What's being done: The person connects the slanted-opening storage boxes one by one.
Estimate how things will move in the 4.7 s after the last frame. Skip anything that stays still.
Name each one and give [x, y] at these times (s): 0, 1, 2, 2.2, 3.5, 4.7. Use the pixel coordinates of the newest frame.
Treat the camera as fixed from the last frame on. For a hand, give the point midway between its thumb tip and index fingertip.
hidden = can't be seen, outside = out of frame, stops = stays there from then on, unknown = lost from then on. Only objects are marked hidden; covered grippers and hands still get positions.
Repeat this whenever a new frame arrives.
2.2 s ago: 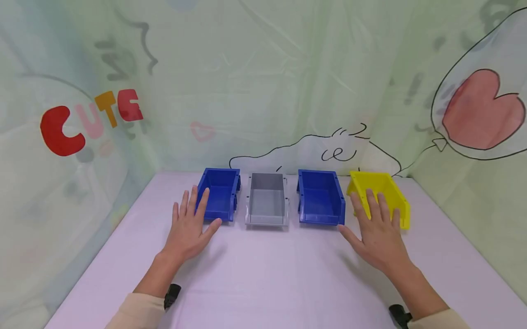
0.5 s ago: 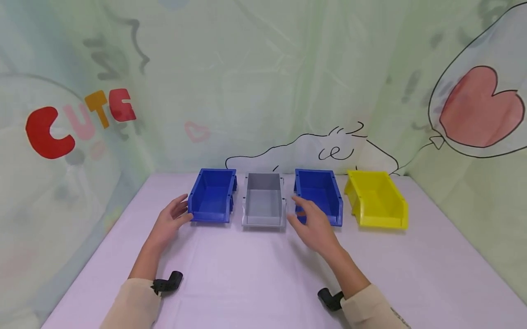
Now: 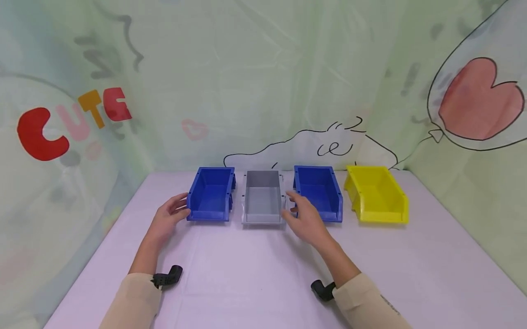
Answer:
gray storage box: [263, 197] [262, 197] [259, 186] [258, 184] [254, 184] [251, 185]
right hand: [295, 201] [294, 197] [293, 189] [291, 188] [287, 186] [282, 182]

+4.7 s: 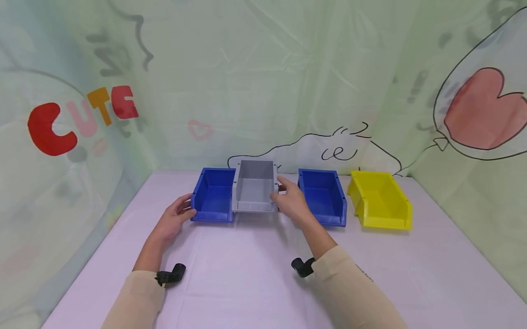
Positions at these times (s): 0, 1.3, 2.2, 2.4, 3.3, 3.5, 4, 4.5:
gray storage box: [255, 186] [256, 187] [256, 188] [256, 190] [256, 197] stops
right hand: [287, 185] [242, 193] [243, 196] [243, 198] [246, 209] [246, 209] [245, 207] [255, 197]

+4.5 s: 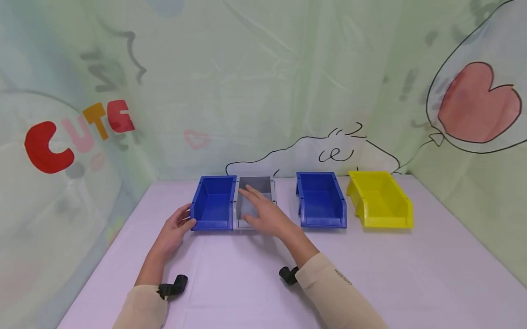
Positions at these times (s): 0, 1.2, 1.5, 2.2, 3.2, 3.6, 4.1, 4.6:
right hand: [253, 202] [270, 201] [275, 198] [288, 193] [315, 184] [326, 184] [336, 187] [347, 193]

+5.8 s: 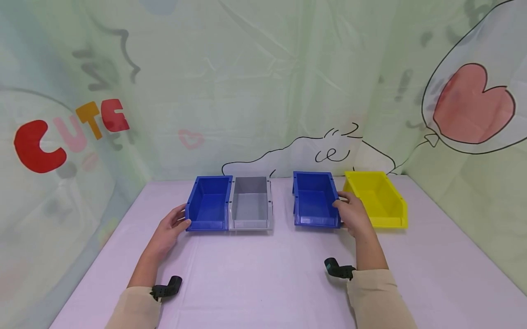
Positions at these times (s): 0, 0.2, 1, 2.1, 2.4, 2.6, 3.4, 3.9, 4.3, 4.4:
blue storage box: [316, 199] [316, 197] [314, 190] [307, 186] [302, 186] [300, 187] [296, 190] stops
right hand: [349, 196] [349, 195] [348, 187] [341, 184] [336, 185] [335, 185] [330, 187] stops

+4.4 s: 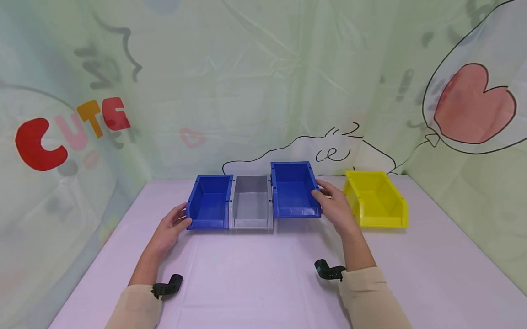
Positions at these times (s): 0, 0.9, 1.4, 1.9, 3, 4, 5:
right hand: [328, 185] [332, 175] [321, 173] [307, 178] [284, 199] [284, 202] [284, 209]

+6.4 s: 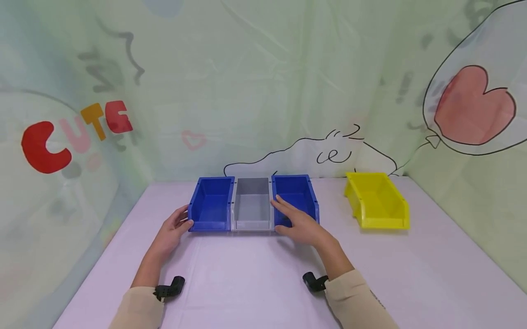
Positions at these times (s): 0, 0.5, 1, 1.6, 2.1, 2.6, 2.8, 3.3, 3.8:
right hand: [285, 213] [291, 205] [298, 198] [309, 193] [320, 188] [342, 183] [351, 181] [371, 182] [393, 185]

